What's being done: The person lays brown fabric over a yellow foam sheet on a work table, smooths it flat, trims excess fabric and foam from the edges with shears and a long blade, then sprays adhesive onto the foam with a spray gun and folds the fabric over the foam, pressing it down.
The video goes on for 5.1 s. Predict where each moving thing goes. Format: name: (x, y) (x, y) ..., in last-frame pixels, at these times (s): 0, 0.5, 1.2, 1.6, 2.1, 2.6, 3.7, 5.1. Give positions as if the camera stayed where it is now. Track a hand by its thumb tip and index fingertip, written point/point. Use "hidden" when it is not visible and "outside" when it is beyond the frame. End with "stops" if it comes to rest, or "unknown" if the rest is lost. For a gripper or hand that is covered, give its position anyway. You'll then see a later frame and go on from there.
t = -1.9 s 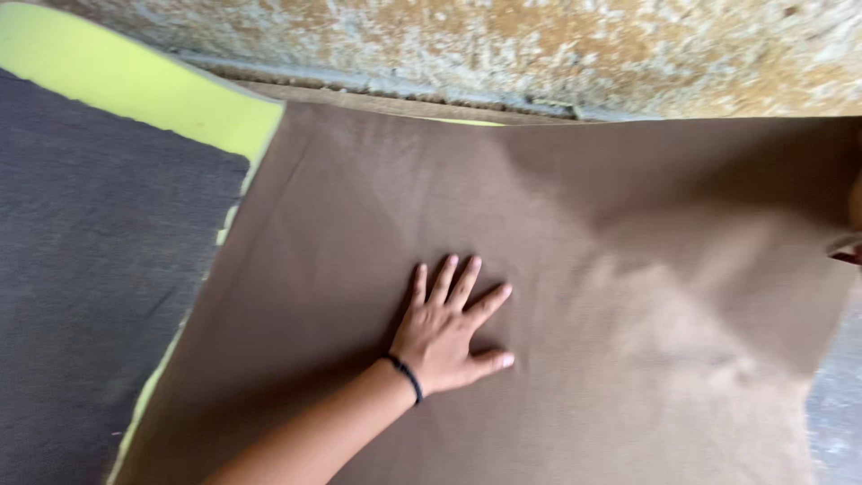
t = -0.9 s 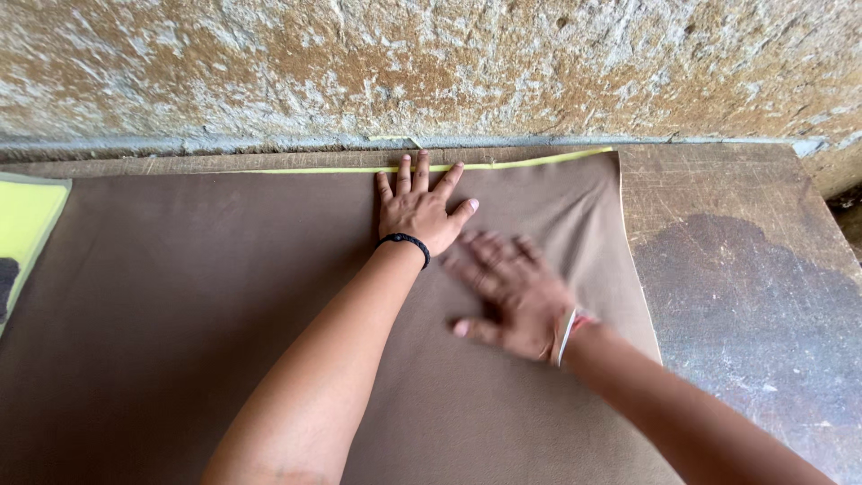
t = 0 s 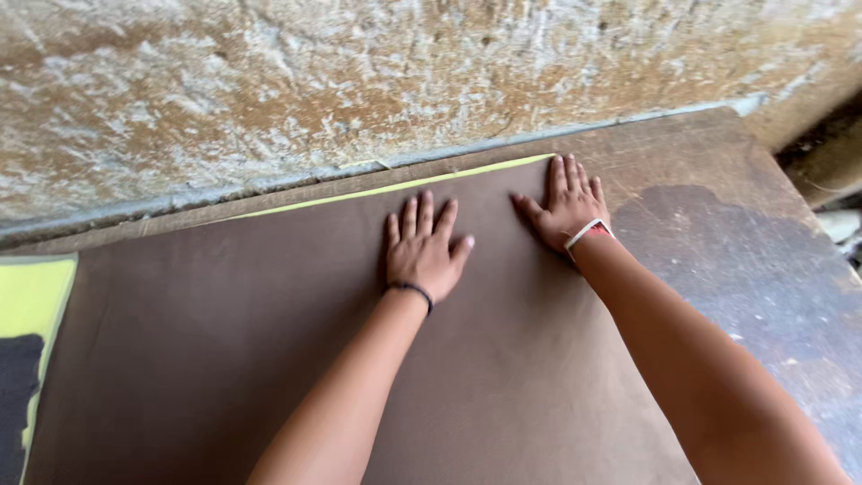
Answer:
brown fabric sheet: (391, 337) (381, 355) (329, 411) stops
left hand: (474, 240)/(456, 199) (485, 285)/(469, 238) (168, 335)/(142, 292) (192, 248)/(184, 213) (174, 436)/(151, 380) outside outside (337, 363)/(316, 305)
right hand: (517, 194)/(559, 154) (537, 264)/(587, 215) (208, 417)/(209, 344) (162, 278)/(183, 220) (180, 274)/(198, 228) (405, 429)/(450, 366) outside (464, 378)/(504, 310)

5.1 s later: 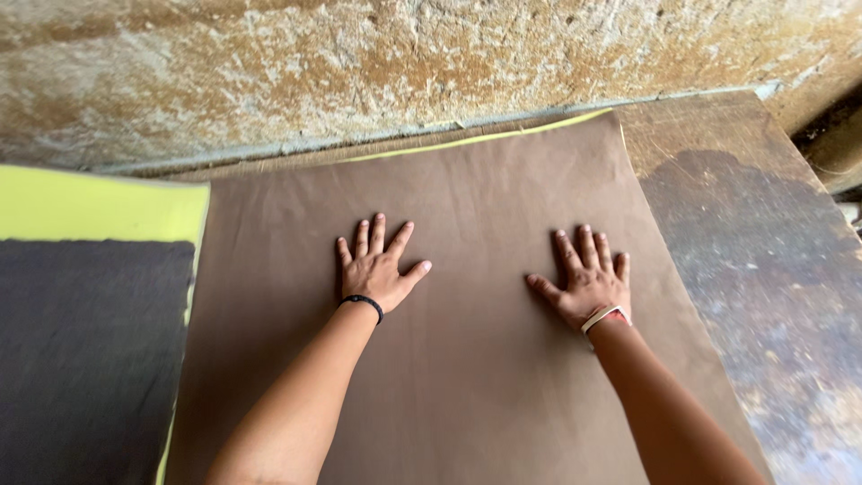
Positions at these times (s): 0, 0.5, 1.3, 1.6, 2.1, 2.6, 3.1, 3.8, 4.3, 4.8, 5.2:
yellow foam sheet with dark grey fabric backing: (94, 330) (94, 330) (94, 330) (94, 330) (94, 330) (22, 441) (87, 408) (153, 404) (172, 340) (131, 342) (131, 342)
left hand: (427, 266)/(407, 223) (444, 202)/(427, 163) (443, 257)/(417, 221) (480, 350)/(456, 306) outside outside outside outside outside outside outside
right hand: (530, 278)/(562, 228) (550, 194)/(590, 152) (534, 163)/(560, 134) (488, 294)/(493, 250) (381, 460)/(388, 400) outside/(274, 483) (217, 456)/(247, 454) outside outside/(117, 461) outside/(153, 461) outside/(141, 474)

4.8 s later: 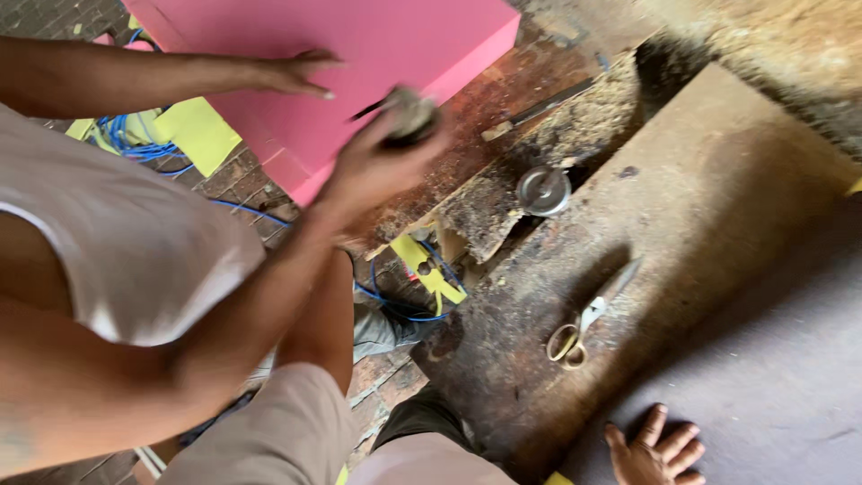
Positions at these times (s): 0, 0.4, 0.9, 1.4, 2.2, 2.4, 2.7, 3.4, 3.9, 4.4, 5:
long metal blade: hidden hidden (359, 204) (532, 307) outside outside outside outside outside outside outside
left hand: (358, 131)/(388, 118) (586, 61)/(602, 55) (319, 233)/(321, 232) (472, 342)/(472, 343) outside outside outside outside outside outside outside
right hand: (603, 421)/(664, 401) (602, 433)/(668, 411) (595, 426)/(653, 406) (599, 432)/(629, 400) outside outside outside outside outside outside outside

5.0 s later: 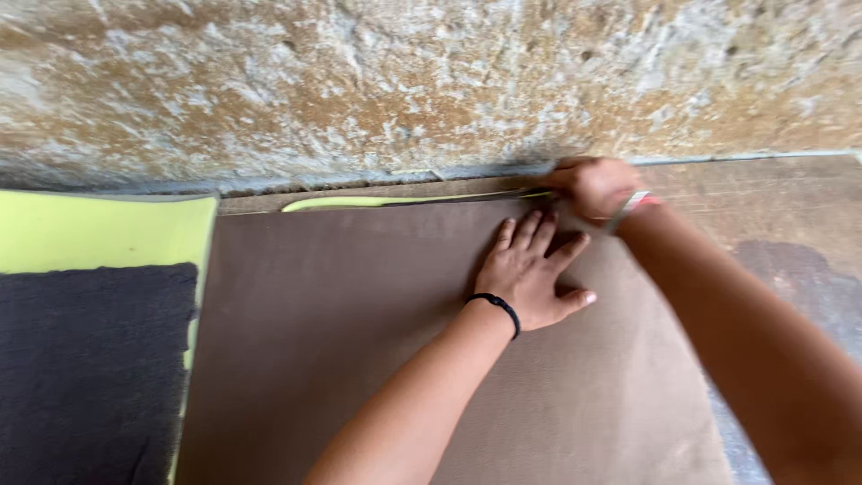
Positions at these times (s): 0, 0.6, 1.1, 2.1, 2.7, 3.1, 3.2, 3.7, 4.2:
long metal blade: (471, 197) (637, 192) (672, 188) (663, 275) (661, 278) (653, 282) (654, 307) (691, 339) (675, 317)
thin yellow foam strip: (404, 201) (404, 201) (404, 201) (404, 201) (404, 201) (404, 201) (404, 201) (404, 201) (457, 188)
left hand: (590, 298)/(580, 234) (616, 289)/(604, 228) (627, 288)/(616, 227) (635, 251)/(627, 208) (628, 251)/(620, 208) (625, 250)/(617, 208) (626, 251)/(619, 209) (625, 239)/(622, 204) (404, 198)/(407, 177)
right hand: (572, 198)/(550, 180) (729, 196)/(699, 177) (762, 196)/(725, 181) (689, 362)/(698, 338) (685, 356)/(686, 335) (679, 378)/(675, 359) (679, 402)/(674, 373) (661, 435)/(663, 413) (628, 407)/(643, 395)

